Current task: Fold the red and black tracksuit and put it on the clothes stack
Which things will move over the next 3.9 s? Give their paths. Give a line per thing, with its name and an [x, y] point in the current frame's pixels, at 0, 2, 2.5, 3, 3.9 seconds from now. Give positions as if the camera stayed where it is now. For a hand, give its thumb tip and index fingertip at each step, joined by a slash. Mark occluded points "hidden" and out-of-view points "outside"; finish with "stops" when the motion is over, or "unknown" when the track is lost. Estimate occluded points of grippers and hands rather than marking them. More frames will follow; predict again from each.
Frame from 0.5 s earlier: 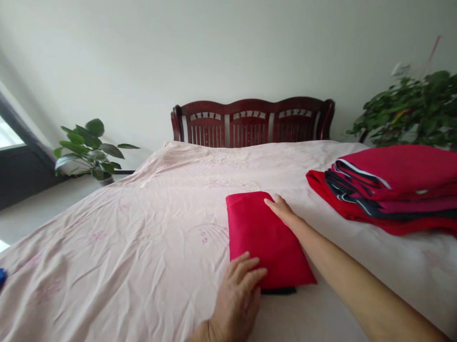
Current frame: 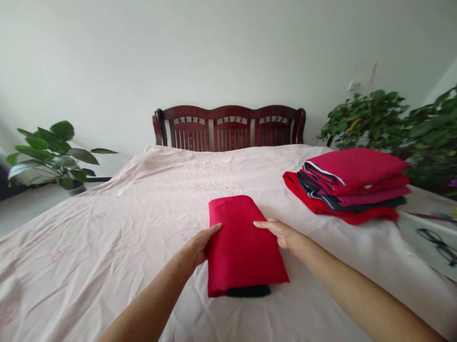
folded red and black tracksuit: [243, 244] [356, 156] [354, 163] [361, 162] [361, 162]
right hand: [252, 224]/[250, 224] [371, 146]/[377, 146] [385, 147]/[402, 141] unknown

